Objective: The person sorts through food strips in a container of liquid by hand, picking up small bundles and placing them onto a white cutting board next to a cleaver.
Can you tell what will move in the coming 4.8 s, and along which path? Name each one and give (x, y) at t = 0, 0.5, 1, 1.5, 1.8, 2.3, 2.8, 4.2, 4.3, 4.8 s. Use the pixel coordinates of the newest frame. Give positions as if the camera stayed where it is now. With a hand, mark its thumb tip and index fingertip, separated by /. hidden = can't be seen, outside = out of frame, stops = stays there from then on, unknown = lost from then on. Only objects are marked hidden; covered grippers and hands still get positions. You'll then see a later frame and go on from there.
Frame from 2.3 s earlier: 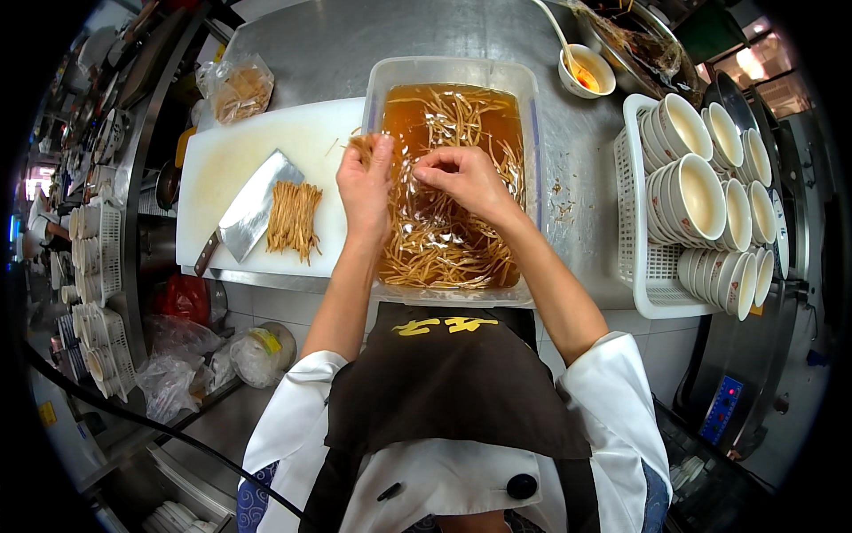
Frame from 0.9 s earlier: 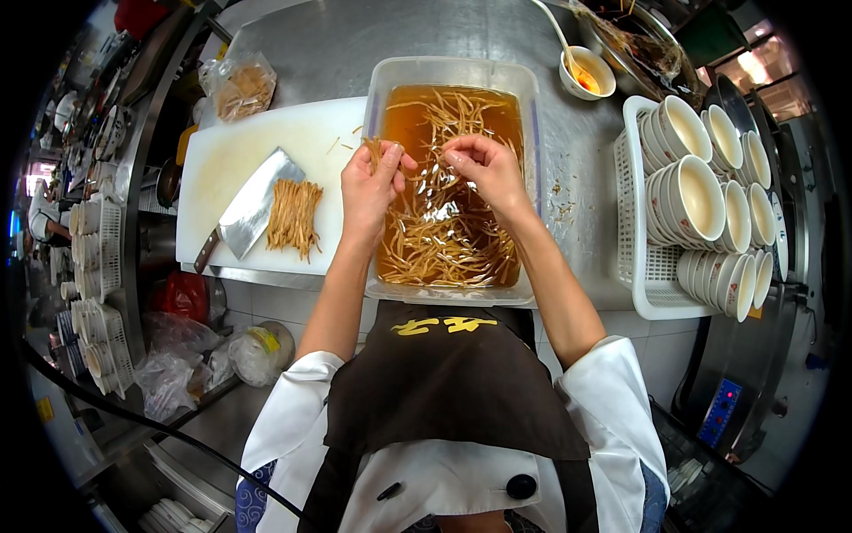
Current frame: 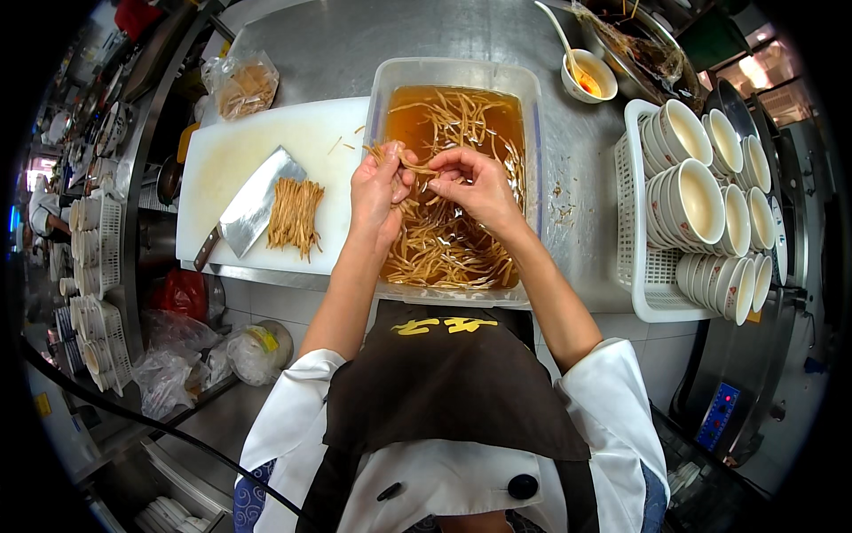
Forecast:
bunch of wet tan food strips: (389, 159) (379, 155) (376, 156) (388, 160) (390, 163) (405, 163) (425, 149) (410, 163) (405, 165) (363, 153)
left hand: (393, 146)/(401, 147) (391, 147)/(396, 148) (386, 145)/(393, 148) (402, 153)/(403, 154) (408, 157)/(411, 163) (429, 167)/(434, 183) (428, 143)/(420, 150) (430, 161)/(435, 163) (422, 159)/(429, 162) (376, 146)/(391, 153)
right hand: (435, 183)/(434, 165) (466, 162)/(459, 150) (448, 163)/(448, 158) (434, 165)/(433, 152) (420, 158)/(414, 141) (421, 154)/(419, 147) (466, 128)/(452, 119) (430, 170)/(426, 187) (427, 176)/(426, 192) (434, 142)/(450, 138)

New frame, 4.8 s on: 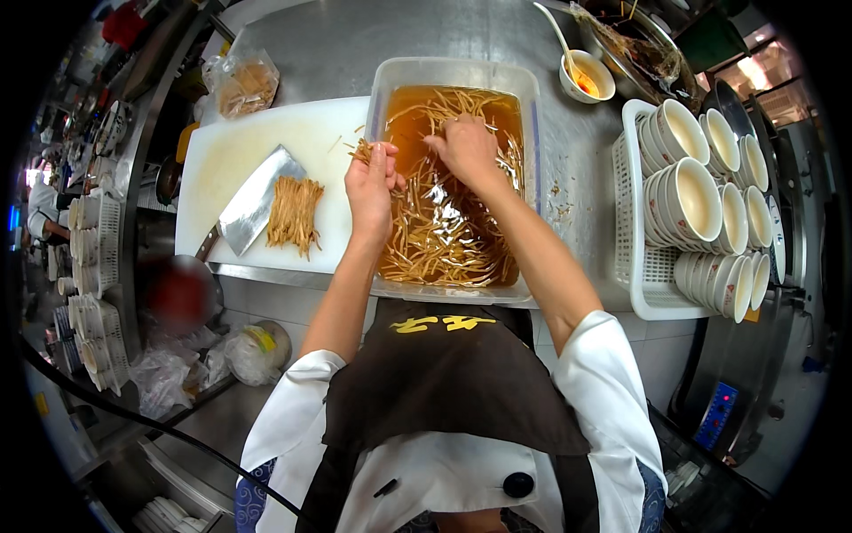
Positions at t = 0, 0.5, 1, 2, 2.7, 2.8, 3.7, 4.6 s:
bunch of wet tan food strips: (363, 152) (381, 150) (391, 156) (398, 154) (393, 156) (396, 153) (351, 152) (382, 151)
left hand: (377, 145)/(391, 152) (404, 148)/(404, 152) (417, 151)/(413, 149) (421, 151)/(420, 149) (417, 150)/(416, 149) (417, 149)/(420, 149) (356, 146)/(372, 161) (411, 148)/(406, 146)
right hand: (433, 141)/(449, 138) (426, 154)/(421, 160) (425, 174)/(431, 175) (431, 161)/(426, 160) (427, 165)/(419, 164) (424, 164)/(417, 159) (458, 160)/(443, 150) (430, 153)/(428, 159)

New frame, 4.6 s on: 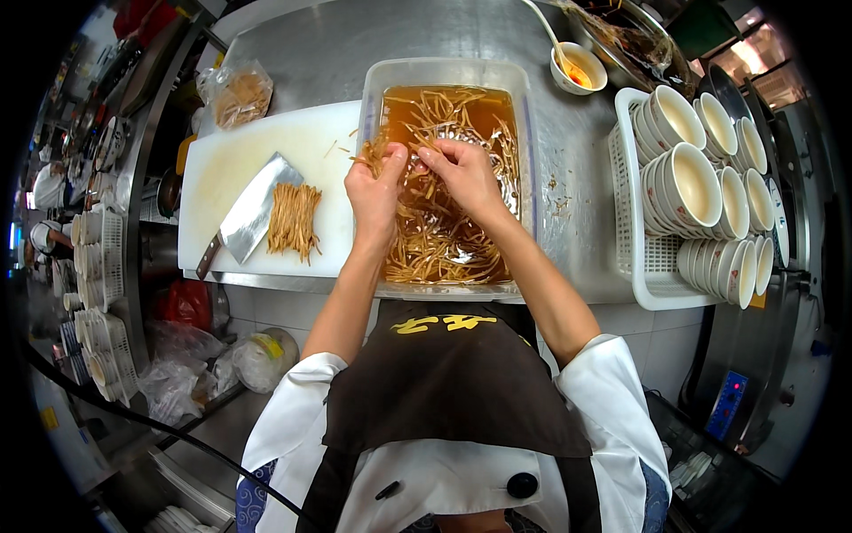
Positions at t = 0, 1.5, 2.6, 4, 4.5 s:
bunch of wet tan food strips: (374, 153) (393, 157) (392, 160) (365, 180) (368, 167)
left hand: (403, 149)/(398, 147) (418, 158)/(412, 169) (413, 161)/(412, 166) (374, 178)/(385, 194) (387, 162)/(389, 173)
right hand: (423, 153)/(422, 159) (444, 152)/(440, 141) (424, 159)/(427, 157) (392, 89)/(389, 86) (422, 136)/(414, 132)

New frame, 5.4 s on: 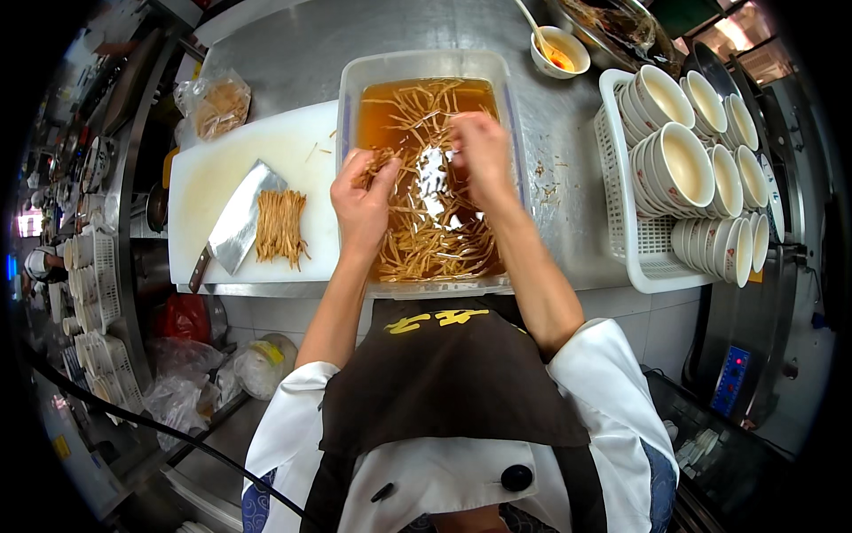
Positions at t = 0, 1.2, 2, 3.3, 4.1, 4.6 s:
bunch of wet tan food strips: (377, 164) (359, 144) (380, 165) (380, 170) (332, 171) (393, 182)
left hand: (391, 159)/(389, 164) (383, 136)/(394, 138) (402, 165)/(414, 174) (399, 165)/(408, 171) (354, 159)/(366, 171) (422, 173)/(426, 177)
right hand: (454, 119)/(450, 119) (425, 124)/(416, 128) (420, 162)/(412, 147) (560, 151)/(539, 138) (503, 144)/(493, 146) (509, 133)/(492, 140)

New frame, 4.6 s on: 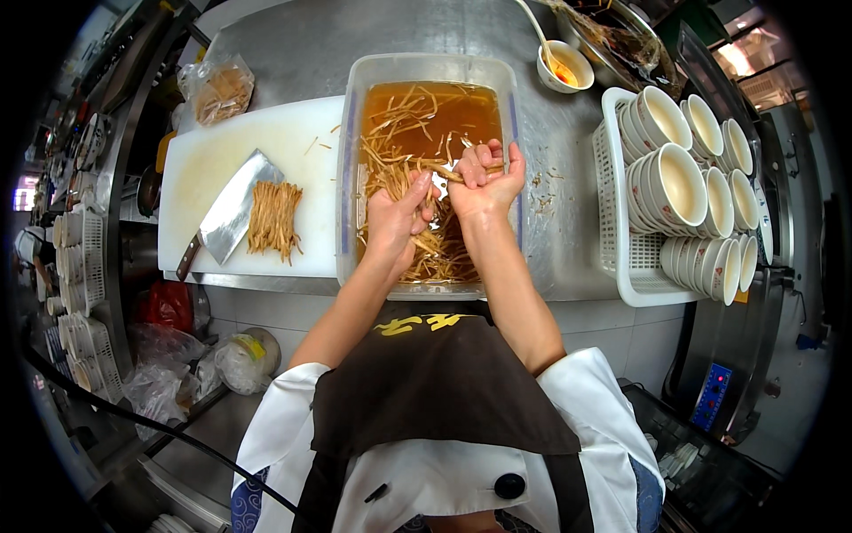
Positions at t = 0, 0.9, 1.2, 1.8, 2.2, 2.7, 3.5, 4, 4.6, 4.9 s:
bunch of wet tan food strips: (395, 181) (376, 178) (363, 170) (414, 175) (387, 169) (362, 162) (393, 188) (385, 172) (380, 166) (381, 165)
left hand: (426, 174)/(429, 179) (394, 166)/(401, 175) (392, 161)/(396, 170) (439, 179)/(434, 170) (403, 163)/(404, 176) (369, 151)/(379, 159) (391, 160)/(402, 165) (397, 158)/(404, 170) (402, 156)/(405, 169) (407, 161)/(412, 173)
right hand: (514, 143)/(496, 148) (514, 142)/(492, 147) (499, 144)/(466, 137) (483, 141)/(430, 136) (442, 162)/(430, 147) (454, 165)/(454, 156) (433, 206)/(433, 198) (432, 169)/(432, 158) (418, 190)/(416, 171) (418, 177)/(421, 169)

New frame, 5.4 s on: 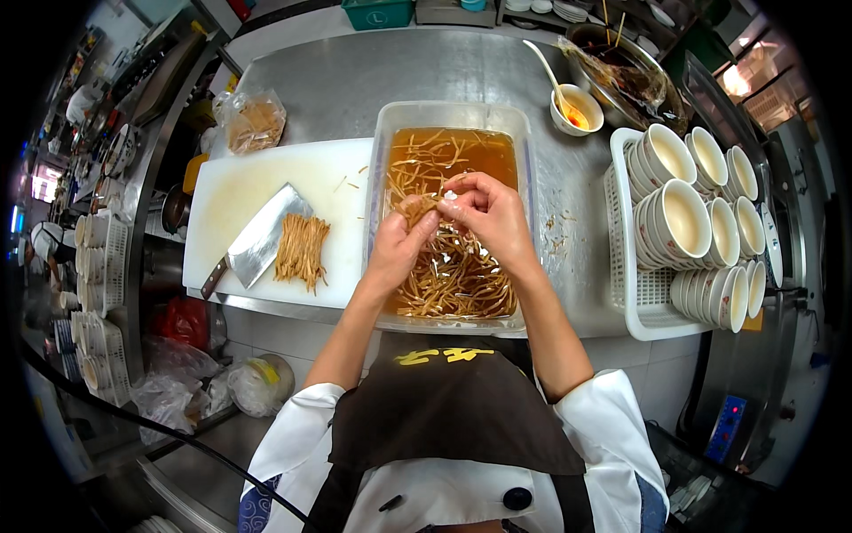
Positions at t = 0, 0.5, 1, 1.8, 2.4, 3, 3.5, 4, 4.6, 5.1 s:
bunch of wet tan food strips: (415, 208) (415, 208) (430, 207) (405, 210) (414, 207) (386, 207) (411, 210) (402, 208) (391, 208) (366, 208)
left hand: (434, 212)/(439, 214) (431, 209)/(440, 219) (448, 213)/(452, 222) (434, 217)/(431, 207) (412, 226)/(428, 209) (398, 201)/(406, 212) (436, 205)/(441, 202) (429, 200)/(434, 193) (406, 193)/(415, 197) (391, 196)/(386, 198)
right hand: (451, 199)/(450, 193) (452, 207)/(448, 197) (462, 205)/(464, 204) (552, 206)/(553, 195) (518, 205)/(522, 206) (466, 163)/(467, 159) (459, 194)/(460, 192) (449, 208)/(459, 206) (459, 210)/(461, 210) (426, 167)/(431, 161)

